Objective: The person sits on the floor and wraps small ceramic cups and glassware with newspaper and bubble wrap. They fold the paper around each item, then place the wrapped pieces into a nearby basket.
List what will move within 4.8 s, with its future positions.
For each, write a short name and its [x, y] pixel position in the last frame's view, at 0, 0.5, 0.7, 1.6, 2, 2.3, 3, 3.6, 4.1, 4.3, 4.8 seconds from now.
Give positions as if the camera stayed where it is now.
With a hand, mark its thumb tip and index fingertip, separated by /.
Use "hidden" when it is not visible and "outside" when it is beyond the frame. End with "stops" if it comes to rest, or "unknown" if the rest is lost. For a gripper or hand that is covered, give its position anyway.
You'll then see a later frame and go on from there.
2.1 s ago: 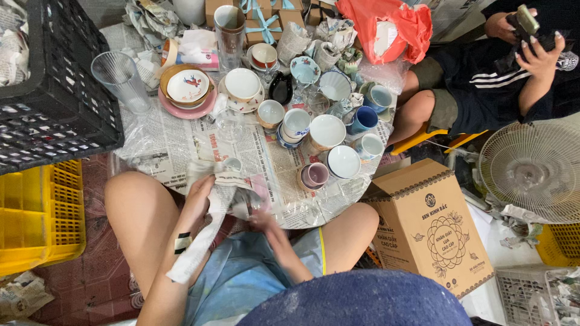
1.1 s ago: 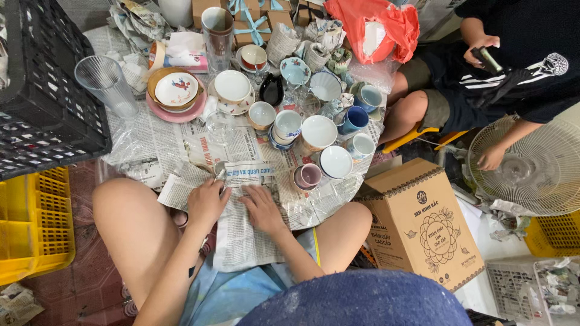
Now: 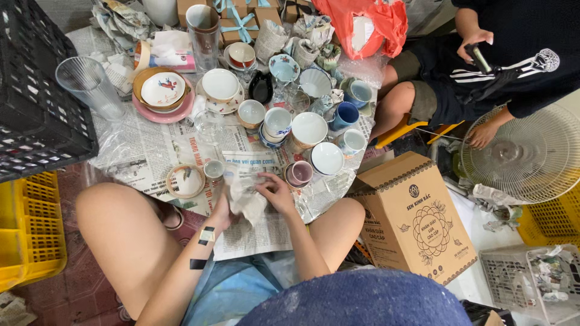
newspaper sheet with blue headline: [245, 192] [249, 199] [248, 206] [235, 175] stops
green printed newspaper sheet: hidden hidden hidden hidden hidden hidden hidden [362, 283] [275, 241] [241, 222] [233, 220]
left hand: [227, 181]/[243, 185] [240, 194]/[239, 188] [238, 196]/[230, 177] [258, 207]/[256, 181] [272, 202]/[266, 176] [276, 210]/[271, 184] [269, 221]/[263, 183] [274, 221]/[263, 183] [278, 217]/[268, 184] [264, 210]/[248, 186] [227, 194]/[235, 192]
right hand: [259, 190]/[259, 178] [262, 204]/[276, 186] [258, 212]/[267, 197] [265, 207]/[266, 192] [296, 228]/[296, 216] [366, 278]/[372, 274] [334, 276]/[341, 278] [383, 289]/[390, 285] [308, 188]/[304, 182] [255, 182]/[254, 182] [264, 190]/[270, 184]

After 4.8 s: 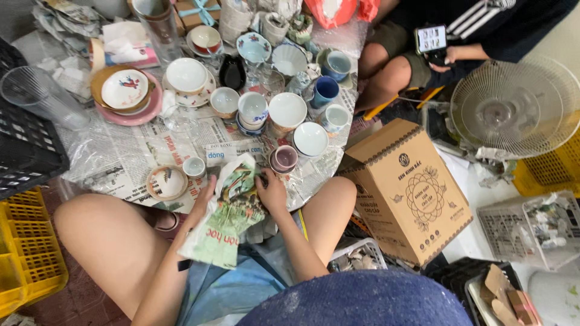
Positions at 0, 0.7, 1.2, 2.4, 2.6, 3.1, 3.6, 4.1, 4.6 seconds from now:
green printed newspaper sheet: [228, 210] [241, 197] [249, 198] [230, 196] stops
small white cup: [194, 168] [194, 168] [194, 168] [194, 168] [200, 172] [186, 174] [154, 150] [143, 136] [142, 135]
left hand: [218, 185]/[227, 182] [232, 181]/[233, 177] [234, 182]/[224, 178] [207, 198]/[191, 184] [206, 186]/[189, 166] [199, 179]/[177, 163] [165, 158]/[145, 140] [157, 145]/[127, 121] [228, 209]/[216, 185]
right hand: [256, 178]/[262, 170] [271, 190]/[277, 178] [270, 187]/[280, 182] [224, 203]/[243, 171] [224, 204]/[242, 172] [224, 203]/[241, 172] [224, 202]/[241, 171] [226, 201]/[239, 173] [229, 191]/[226, 179]

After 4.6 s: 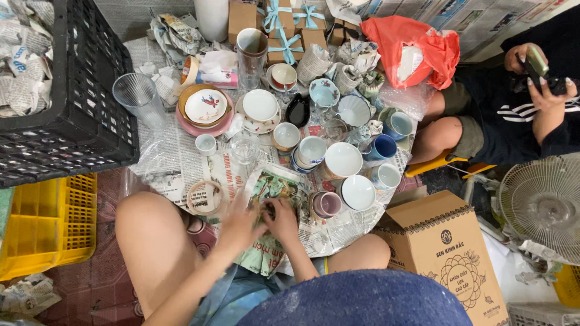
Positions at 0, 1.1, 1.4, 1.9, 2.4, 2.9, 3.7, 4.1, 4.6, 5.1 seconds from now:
small pink ceramic cup: [327, 204] [299, 203] [293, 206] [280, 200] [290, 201] stops
tall clear ribbed glass: [140, 100] [140, 100] [140, 100] [140, 100] [140, 100] [140, 100] [136, 124] [216, 166] [223, 203] [226, 226]
crumpled white tissue: [234, 126] [234, 126] [234, 126] [234, 126] [235, 134] [237, 142] [251, 179] [249, 169] [261, 170] [249, 174]
left hand: [262, 229]/[256, 204] [288, 243]/[276, 194] [289, 243]/[271, 194] [219, 150]/[221, 146] [237, 126]/[237, 128] [231, 141]/[231, 137] [161, 131]/[108, 104] [207, 157]/[191, 136] [207, 179]/[237, 167] [236, 222]/[256, 204]
right hand: [267, 213]/[267, 201] [297, 219]/[298, 211] [288, 222]/[289, 211] [264, 207]/[269, 195] [271, 209]/[272, 199] [258, 182]/[265, 165] [248, 186]/[249, 180] [250, 175]/[254, 167] [259, 179]/[261, 174] [231, 224]/[227, 216]

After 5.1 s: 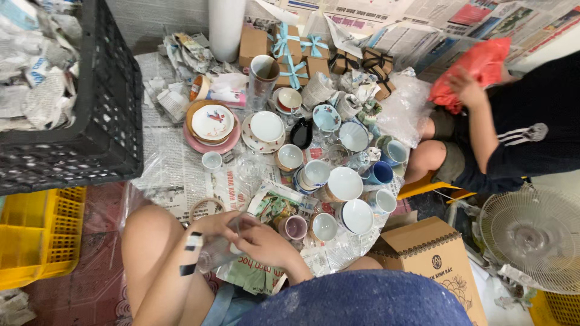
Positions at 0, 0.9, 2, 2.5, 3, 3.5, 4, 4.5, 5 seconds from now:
tall clear ribbed glass: [225, 245] [226, 221] [191, 193] [195, 191] [202, 193] [216, 173] [204, 168] [204, 164] [197, 161]
crumpled white tissue: [254, 196] [231, 206] [278, 175] [240, 150] [234, 158] hidden hidden hidden hidden
pink and white tissue pack: [228, 91] [228, 91] [228, 91] [228, 91] [228, 91] [228, 91] [235, 92] [231, 70] [232, 73]
left hand: [236, 242]/[255, 223] [225, 206]/[241, 187] [159, 181]/[167, 165] [168, 178]/[172, 165] [221, 197]/[190, 171] [237, 180]/[203, 153] [226, 174]/[194, 146] [224, 171]/[193, 145] [215, 164]/[184, 143]
right hand: [235, 246]/[230, 237] [214, 211]/[226, 195] [275, 181]/[281, 172] [241, 171]/[237, 155] [281, 228]/[284, 214] [243, 129]/[244, 117] [239, 102]/[235, 97] [230, 82]/[233, 79] [238, 85]/[237, 79]

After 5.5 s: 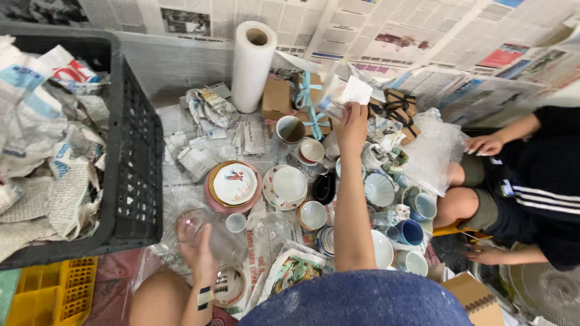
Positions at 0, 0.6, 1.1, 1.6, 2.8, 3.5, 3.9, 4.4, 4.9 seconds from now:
small pink ceramic cup: hidden [317, 303] [317, 303] [317, 305] [318, 297] outside outside stops
tall clear ribbed glass: [210, 235] [219, 240] [270, 277] [249, 251] [250, 245] stops
pink and white tissue pack: [345, 96] [484, 226] stops
left hand: [209, 228]/[187, 218] [243, 250]/[212, 219] [283, 311]/[264, 255] [271, 267]/[243, 242] outside/[295, 285] outside/[295, 279] outside/[294, 278] outside/[294, 279] [295, 318]/[287, 277]
right hand: [346, 113]/[348, 108] [313, 168]/[327, 151] [253, 302]/[276, 257] [309, 321]/[319, 304] [310, 313]/[316, 305] outside outside outside outside/[294, 311]

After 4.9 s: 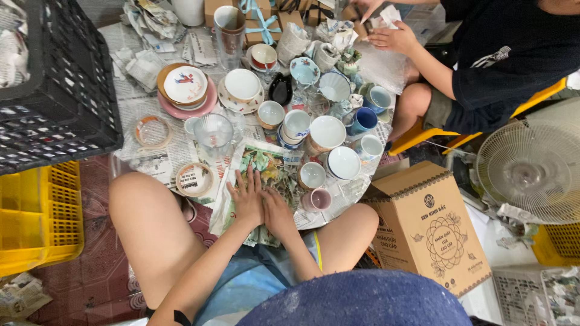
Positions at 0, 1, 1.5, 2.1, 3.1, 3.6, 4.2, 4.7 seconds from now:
green printed newspaper sheet: [261, 188] [261, 188] [261, 188] [261, 188] [262, 179] [264, 176] [262, 176] [262, 183]
tall clear ribbed glass: [215, 135] [228, 156] [260, 197] [268, 203] [261, 203] hidden hidden hidden
left hand: [268, 205]/[255, 167] [239, 173]/[221, 146] [255, 220]/[254, 182] [254, 218]/[260, 183] [247, 210]/[252, 202] [255, 188]/[257, 178] [256, 205]/[260, 176] [254, 215]/[258, 184]
right hand: [265, 205]/[263, 192] [261, 210]/[263, 191] [274, 207]/[276, 183] [288, 210]/[288, 195] [258, 221]/[266, 190] [269, 207]/[267, 186] [277, 192]/[279, 182] [265, 215]/[266, 186]

